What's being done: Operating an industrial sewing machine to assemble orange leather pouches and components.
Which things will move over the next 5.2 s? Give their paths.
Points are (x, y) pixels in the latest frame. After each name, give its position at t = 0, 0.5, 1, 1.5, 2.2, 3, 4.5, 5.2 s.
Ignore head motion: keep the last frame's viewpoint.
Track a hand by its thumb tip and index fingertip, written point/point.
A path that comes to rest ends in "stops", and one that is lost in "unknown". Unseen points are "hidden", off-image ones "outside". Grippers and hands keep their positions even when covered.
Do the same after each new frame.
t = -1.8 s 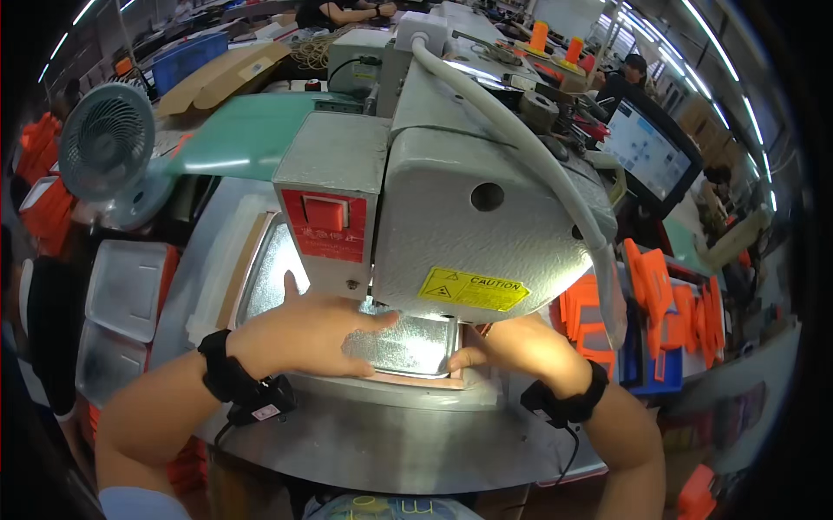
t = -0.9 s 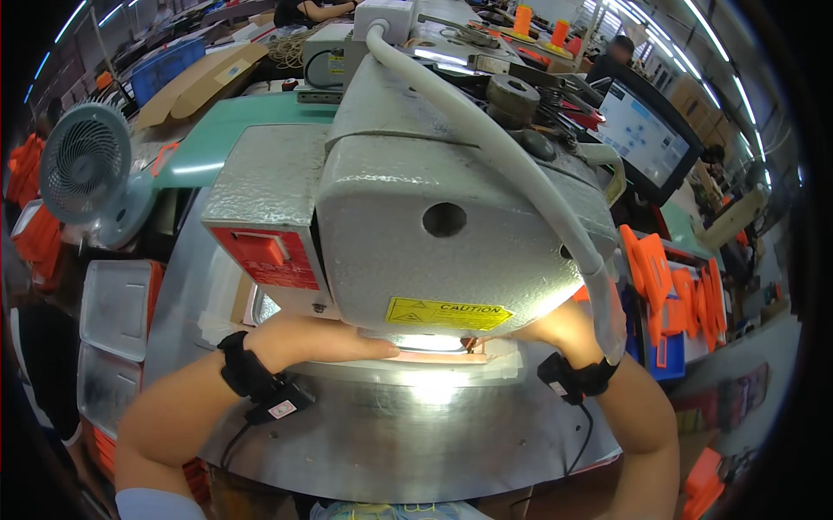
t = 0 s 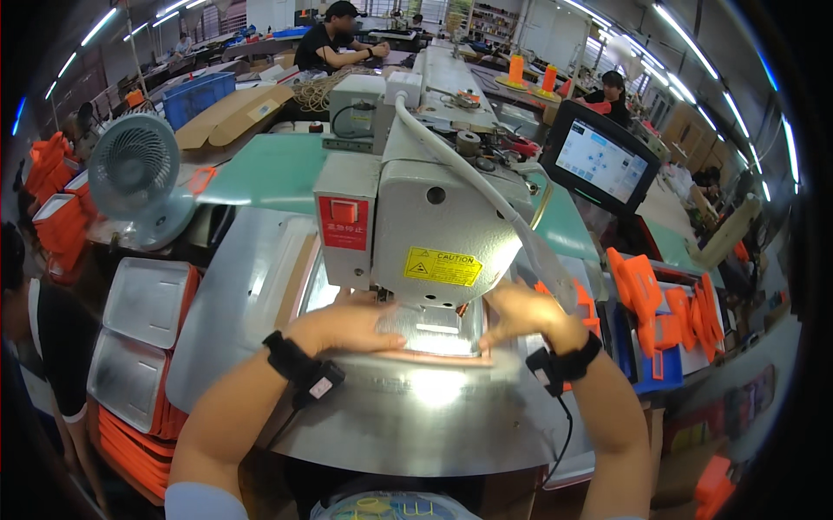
orange pouch shell with silver lining: (397, 318) (390, 345) (344, 353) (232, 355) (215, 252) (188, 290) (145, 350) (130, 365)
left hand: (403, 346)/(397, 307) (304, 336)/(299, 305) (266, 389)/(242, 323) (202, 411)/(206, 408) (236, 342)/(229, 325) (207, 351)/(207, 344) (176, 351)/(200, 330) (108, 396)/(103, 390)
right hand: (481, 348)/(469, 284) (478, 384)/(489, 349) (449, 362)/(443, 344) (380, 377)/(380, 330) (470, 297)/(471, 302) (497, 300)/(493, 305) (500, 295)/(491, 292) (501, 298)/(492, 293)

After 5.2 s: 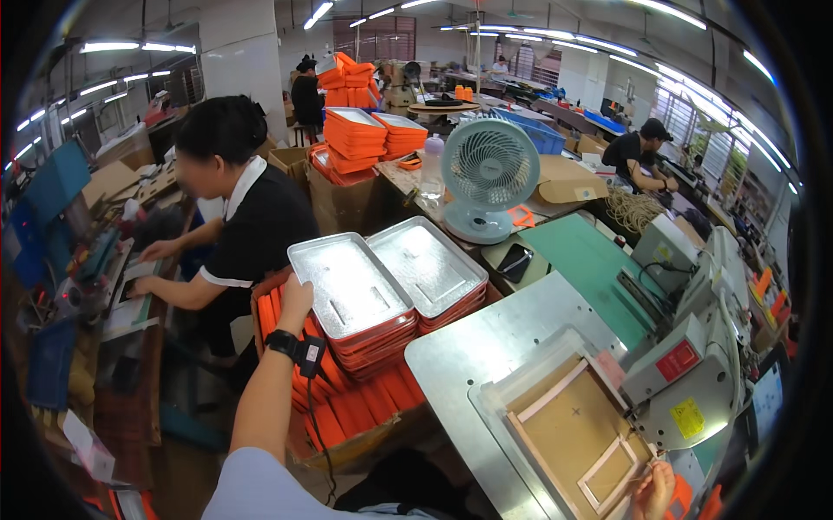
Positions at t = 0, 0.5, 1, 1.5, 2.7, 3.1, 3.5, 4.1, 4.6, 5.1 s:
orange-bordered clear window patch: outside outside outside outside (614, 479) (608, 473) stops
left hand: (306, 282)/(304, 273) (306, 295)/(301, 293) (481, 406)/(511, 379) (578, 408)/(567, 417) (575, 455)/(588, 461) (573, 461)/(595, 462) (579, 477)/(606, 460) (562, 486)/(591, 490) (557, 494)/(582, 498) (559, 479)/(575, 486)
right hand: (657, 466)/(654, 459) (658, 464)/(655, 464) (608, 491)/(608, 488) outside (607, 491)/(626, 466) (593, 493)/(614, 468) (604, 491)/(627, 471) (594, 505)/(626, 468) (593, 507)/(630, 470) unknown

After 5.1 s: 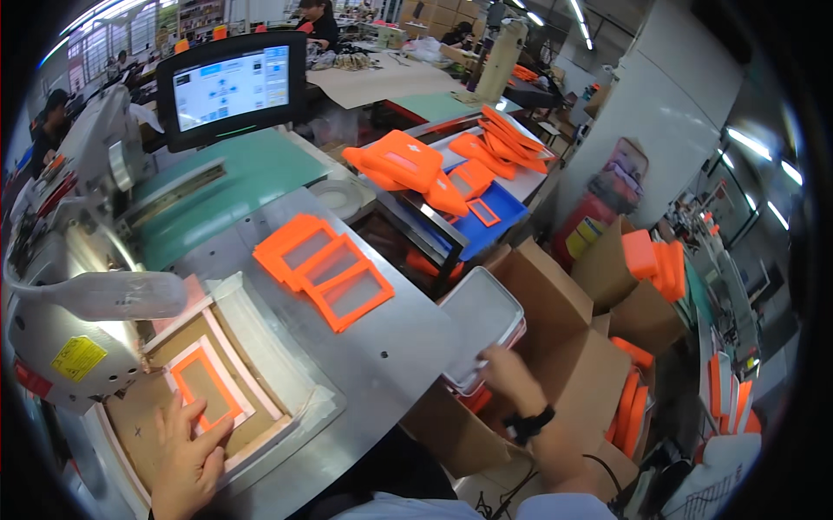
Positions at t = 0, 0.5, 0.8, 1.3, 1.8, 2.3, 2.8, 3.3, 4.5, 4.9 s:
orange pouch shell with silver lining: (476, 322) (473, 322) (475, 323) (477, 308) (577, 231) (353, 371) (154, 490) (143, 447) (169, 422) (181, 425)
orange-bordered clear window patch: (204, 389) (203, 386) (204, 386) (204, 385) (204, 388) (159, 435) hidden hidden hidden hidden
left hand: (216, 455)/(228, 428) (211, 456)/(222, 428) (214, 452)/(225, 424) (215, 448)/(227, 423) (220, 448)/(229, 421) (233, 505)/(129, 421) outside (146, 491)/(138, 484) (181, 500)/(183, 484) (188, 507)/(185, 490)
right hand: (479, 370)/(482, 360) (460, 379)/(461, 377) (480, 371)/(477, 368) (489, 350)/(484, 348) (626, 285)/(619, 280) (517, 340)/(443, 277) (293, 412)/(254, 415) (272, 381)/(239, 383) (293, 410)/(255, 403) (301, 423)/(260, 409)

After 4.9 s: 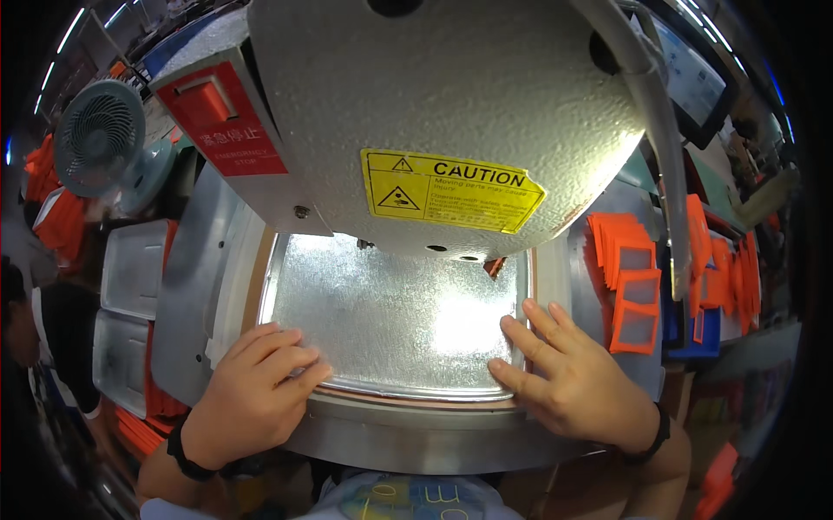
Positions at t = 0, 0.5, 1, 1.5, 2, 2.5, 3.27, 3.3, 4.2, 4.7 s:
orange pouch shell with silver lining: (393, 312) (402, 306) (404, 301) (421, 294) (421, 295) (413, 297) (392, 301) stops
left hand: (305, 388)/(323, 374) (384, 331)/(401, 276) (392, 372)/(416, 301) (373, 389)/(407, 308) (360, 388)/(397, 310) (373, 394)/(406, 313) (416, 390)/(436, 327) (417, 392)/(437, 328) (411, 393)/(443, 328) (415, 390)/(445, 326)
right hand: (520, 402)/(501, 365) (509, 405)/(497, 361) (507, 403)/(498, 365) (513, 295)/(511, 263) (508, 285)/(507, 274) (505, 311)/(518, 289) (518, 373)/(531, 250) (518, 375)/(532, 254) stops

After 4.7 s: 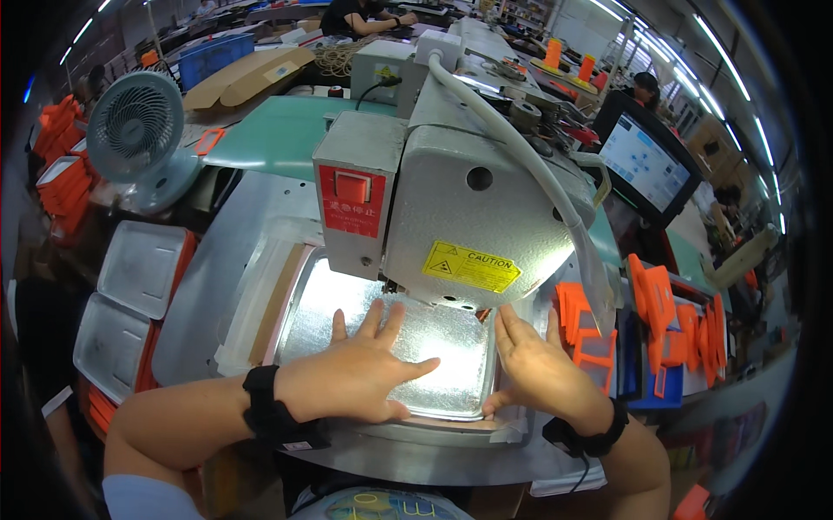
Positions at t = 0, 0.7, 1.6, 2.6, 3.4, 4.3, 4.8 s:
orange pouch shell with silver lining: (388, 341) (374, 338) (381, 317) (422, 322) (406, 306) (359, 341) (276, 336)
left hand: (403, 413)/(432, 364) (384, 412)/(419, 360) (386, 367)/(409, 321) (429, 341)/(419, 319) (419, 364)/(414, 296) (264, 358)/(262, 303) (250, 394)/(251, 375)
right hand: (487, 414)/(506, 314) (469, 411)/(490, 322) (462, 371)/(469, 310) (508, 274)/(483, 248) (491, 361)/(495, 281) (459, 358)/(470, 339) (402, 382)/(401, 341)

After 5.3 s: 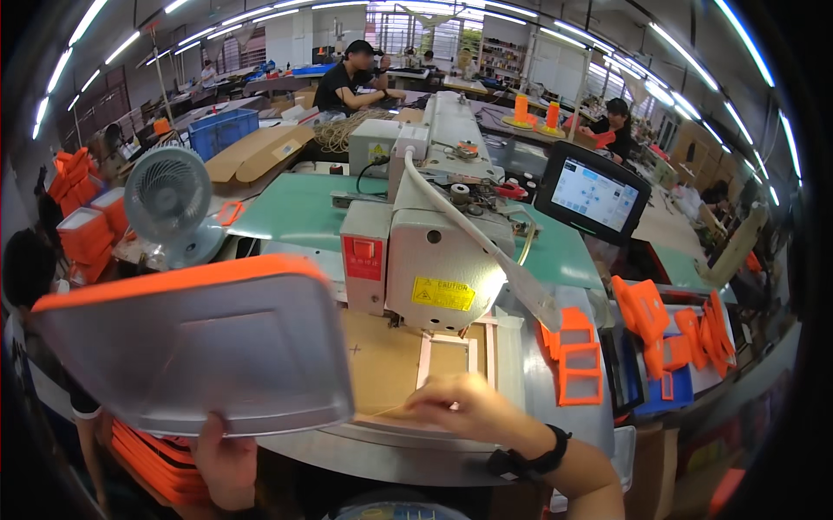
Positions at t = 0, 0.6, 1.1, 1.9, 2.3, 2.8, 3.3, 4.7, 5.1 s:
orange pouch shell with silver lining: (202, 348) (294, 316) (230, 318) (161, 377) (164, 375) (105, 364) (164, 309) (188, 315) (188, 315)
left hand: (211, 412)/(205, 387) (290, 371)/(285, 367) (248, 368)/(247, 369) (221, 376)/(258, 351) (224, 365)/(264, 346) (138, 374)/(150, 368) (148, 328)/(148, 337) (335, 306)/(348, 312) (309, 308)/(320, 297)
right hand: (421, 409)/(411, 401) (482, 324)/(481, 327) (475, 338)/(479, 344) (486, 336)/(489, 338) (481, 340)/(483, 337) (480, 340)/(483, 344) (483, 340)/(486, 343) (588, 397)/(596, 370) (584, 398)/(590, 375)

